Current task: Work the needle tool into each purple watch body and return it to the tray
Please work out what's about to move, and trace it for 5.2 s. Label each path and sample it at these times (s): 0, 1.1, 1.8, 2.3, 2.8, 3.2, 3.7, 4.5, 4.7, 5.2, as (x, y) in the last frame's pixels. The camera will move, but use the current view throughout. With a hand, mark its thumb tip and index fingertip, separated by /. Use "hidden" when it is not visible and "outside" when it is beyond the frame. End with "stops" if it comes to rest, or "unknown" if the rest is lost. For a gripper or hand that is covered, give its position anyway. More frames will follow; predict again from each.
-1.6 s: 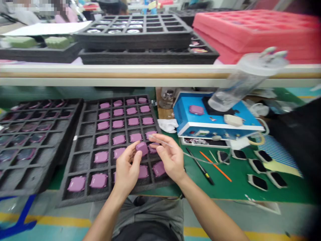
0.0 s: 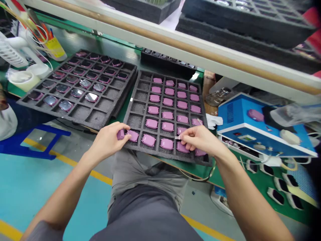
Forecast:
purple watch body: (121, 135) (134, 137) (122, 141) (124, 130) (162, 140) (164, 141) (167, 141) (184, 145) (188, 141) (193, 128)
purple watch body: (132, 136) (149, 139) (134, 137) (136, 133) (134, 129) stops
needle tool on clear tube: (235, 153) (235, 153) (235, 153) (235, 153) (235, 153) (235, 153) (235, 153) (235, 153) (235, 153) (231, 146)
left hand: (131, 135)/(130, 132) (151, 139)/(147, 135) (138, 138)/(135, 135) (138, 124)/(133, 125) (161, 134)/(162, 133) (165, 140)/(166, 135) (170, 140)/(170, 136) (186, 139)/(186, 141) (192, 133)/(188, 137) unknown
right hand: (181, 140)/(180, 142) (159, 142)/(153, 141) (167, 142)/(161, 144) (182, 148)/(180, 151) (175, 147)/(171, 151) (178, 148)/(174, 151) (179, 149)/(175, 152) (187, 146)/(187, 140) (233, 149)/(229, 148) (256, 149)/(242, 156)

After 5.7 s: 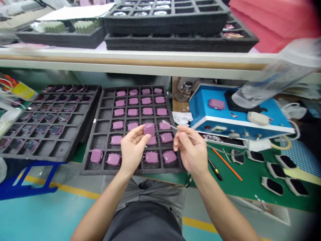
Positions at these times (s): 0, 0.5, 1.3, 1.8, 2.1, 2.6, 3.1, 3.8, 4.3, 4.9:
purple watch body: (149, 130) (156, 132) stops
needle tool on clear tube: (203, 141) (197, 143) (197, 142) (196, 142) (198, 142) (201, 140) stops
left hand: (151, 135)/(146, 127) (158, 137)/(155, 130) (159, 138)/(157, 130) (159, 139)/(157, 130) (159, 138)/(157, 130) stops
right hand: (180, 133)/(177, 129) (173, 135)/(169, 132) (172, 135)/(168, 132) (172, 135)/(168, 132) (172, 135)/(168, 132) (173, 131)/(168, 129) stops

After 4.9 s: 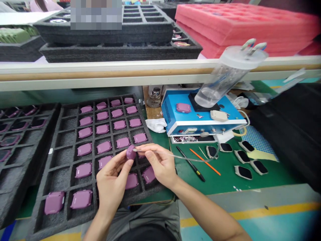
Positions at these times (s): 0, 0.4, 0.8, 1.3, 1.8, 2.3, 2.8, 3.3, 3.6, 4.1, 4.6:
purple watch body: (131, 153) (131, 152) (131, 153) (131, 152) (131, 152) (131, 153) (131, 153) (131, 152) (131, 152) (132, 152) (96, 161)
needle tool on clear tube: (176, 157) (176, 157) (176, 157) (176, 157) (176, 157) (176, 157) (176, 157) (177, 157) (177, 157) (179, 158) (176, 169)
left hand: (133, 160)/(128, 150) (133, 160)/(129, 150) (133, 160)/(128, 151) (133, 160)/(128, 151) (133, 160)/(128, 150) (133, 160)/(128, 150) (133, 159)/(128, 151) (134, 160)/(129, 151) (133, 159)/(128, 150) (133, 160)/(129, 151) (94, 166)/(92, 153)
right hand: (146, 152)/(139, 151) (146, 152)/(139, 151) (146, 152)/(140, 151) (146, 152)/(139, 151) (146, 151)/(140, 151) (146, 152)/(140, 151) (146, 151)/(139, 151) (146, 152)/(140, 152) (146, 152)/(139, 152) (145, 152)/(139, 152) (137, 149)/(134, 145)

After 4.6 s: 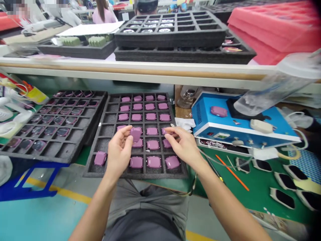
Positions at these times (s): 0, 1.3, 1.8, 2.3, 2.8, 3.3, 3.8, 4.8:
purple watch body: (135, 134) (145, 135) stops
purple watch body: (100, 158) hidden (107, 159) (137, 161) (140, 162) (141, 162) (142, 163) (145, 164)
needle tool on clear tube: (206, 155) (194, 167) stops
left hand: (136, 136)/(133, 128) (124, 150)/(122, 140) (107, 158)/(105, 155) (135, 161)/(136, 153) (142, 166)/(139, 160) (143, 168)/(140, 161) (141, 164)/(142, 157) (143, 165)/(148, 159)
right hand: (167, 135)/(164, 131) (163, 148)/(163, 147) (153, 151)/(155, 148) (145, 167)/(145, 160) (149, 166)/(148, 164) (149, 165)/(149, 166) (149, 169)/(149, 168) (145, 174)/(150, 163)

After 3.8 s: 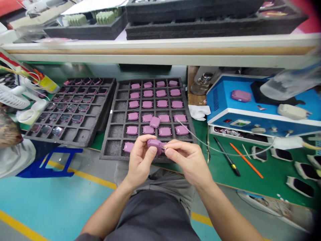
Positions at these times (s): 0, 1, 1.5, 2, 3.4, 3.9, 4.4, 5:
purple watch body: (154, 146) (158, 148) (162, 138) (159, 125) (172, 123) stops
needle tool on clear tube: (209, 147) (209, 147) (209, 147) (217, 131) (213, 127) (222, 125) (227, 126) (227, 126)
left hand: (155, 146)/(156, 140) (157, 147)/(161, 142) (171, 138)/(165, 135) (166, 126)/(160, 120) (174, 130)/(171, 120) (173, 128)/(169, 119) stops
right hand: (163, 151)/(164, 150) (160, 155)/(162, 146) (208, 146)/(204, 148) (216, 130)/(211, 130) (187, 127)/(182, 124) (189, 124)/(183, 120) stops

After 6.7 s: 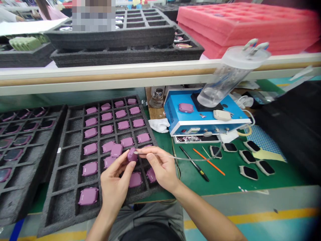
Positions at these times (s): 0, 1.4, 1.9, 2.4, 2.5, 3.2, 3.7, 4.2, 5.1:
purple watch body: (132, 155) (132, 156) (132, 155) (132, 155) (133, 155) (133, 158) (130, 159) (65, 212) (50, 219)
needle tool on clear tube: (178, 158) (178, 156) (174, 153) (175, 153) (176, 153) (179, 156) (177, 157) (178, 175) (171, 165)
left hand: (136, 161)/(130, 150) (135, 163)/(130, 150) (135, 161)/(127, 149) (135, 161)/(128, 149) (136, 161)/(128, 149) (136, 164)/(131, 151) (136, 163)/(132, 151) (56, 214)/(70, 201) (121, 151)/(120, 140)
right hand: (148, 154)/(139, 153) (147, 156)/(139, 154) (146, 154)/(137, 152) (147, 153)/(138, 152) (147, 154)/(138, 152) (147, 157)/(140, 155) (147, 157)/(139, 156) (176, 198)/(169, 191) (226, 187)/(217, 178)

